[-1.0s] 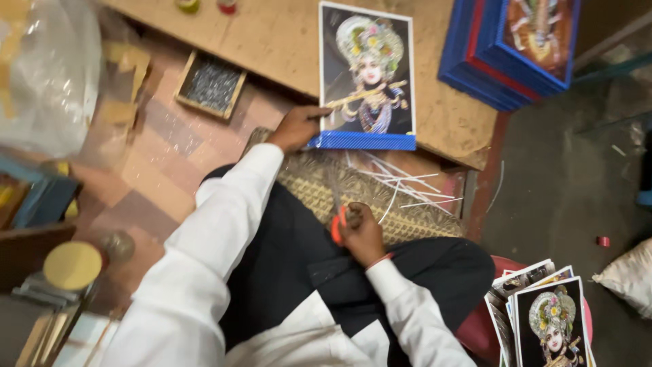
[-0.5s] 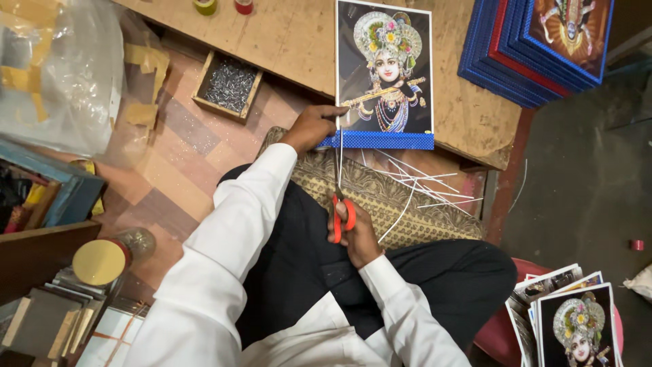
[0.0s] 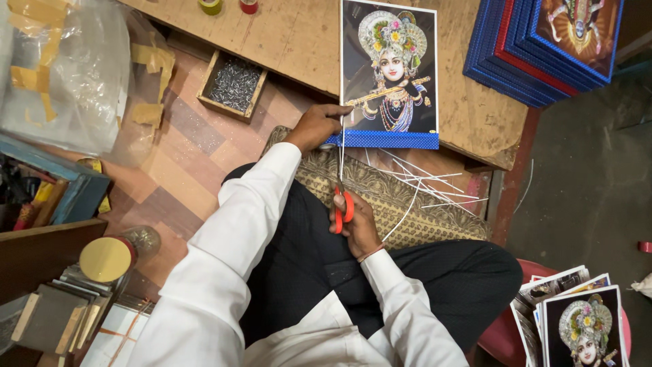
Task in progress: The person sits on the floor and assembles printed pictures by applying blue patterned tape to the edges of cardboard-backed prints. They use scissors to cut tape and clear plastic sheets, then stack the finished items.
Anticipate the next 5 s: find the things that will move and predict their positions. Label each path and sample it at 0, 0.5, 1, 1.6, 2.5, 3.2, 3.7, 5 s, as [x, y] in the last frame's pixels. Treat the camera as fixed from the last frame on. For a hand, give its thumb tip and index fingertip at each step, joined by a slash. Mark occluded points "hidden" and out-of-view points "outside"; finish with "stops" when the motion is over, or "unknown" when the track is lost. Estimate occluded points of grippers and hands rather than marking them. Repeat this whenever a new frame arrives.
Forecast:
Krishna print with blue taped edge: [390, 75] [390, 75] [390, 75] [390, 75] [406, 87] [488, 157] [420, 277] [395, 337]
orange-handled scissors: [341, 188] [340, 189] [340, 192] [359, 209] [372, 206] [358, 213] stops
blue patterned tape roll: [331, 140] [332, 140] [330, 139] [315, 109] [293, 65] stops
left hand: [339, 129]/[352, 108] [342, 127]/[353, 108] [342, 125]/[353, 107] [355, 94]/[357, 74] [380, 114]/[378, 116] [504, 168]/[513, 115] [409, 176]/[413, 187] [356, 244]/[351, 261]
right hand: [339, 197]/[331, 189] [335, 198]/[330, 187] [334, 204]/[331, 192] [346, 233]/[355, 219] [357, 199]/[379, 177] [531, 211]/[545, 193] [511, 254]/[499, 236] [493, 300]/[495, 286]

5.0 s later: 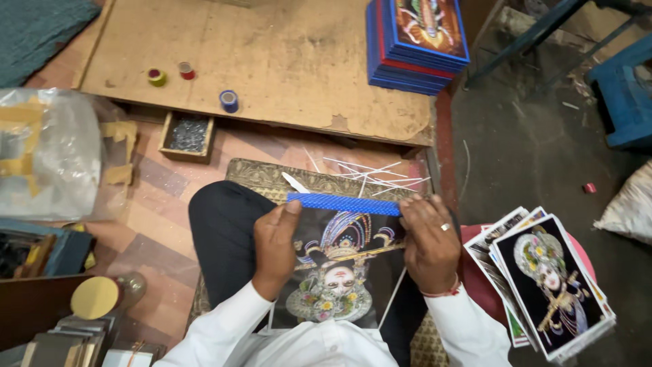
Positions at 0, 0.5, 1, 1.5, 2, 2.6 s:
left hand: [294, 203]/[298, 223] [285, 204]/[301, 219] [278, 211]/[284, 237] [361, 237]/[371, 209] [298, 219]/[306, 197] [371, 226]/[360, 221]
right hand: [409, 213]/[402, 198] [318, 213]/[302, 195] [394, 220]/[389, 202] [396, 222]/[393, 205] [396, 220]/[393, 205] [393, 220]/[392, 211]

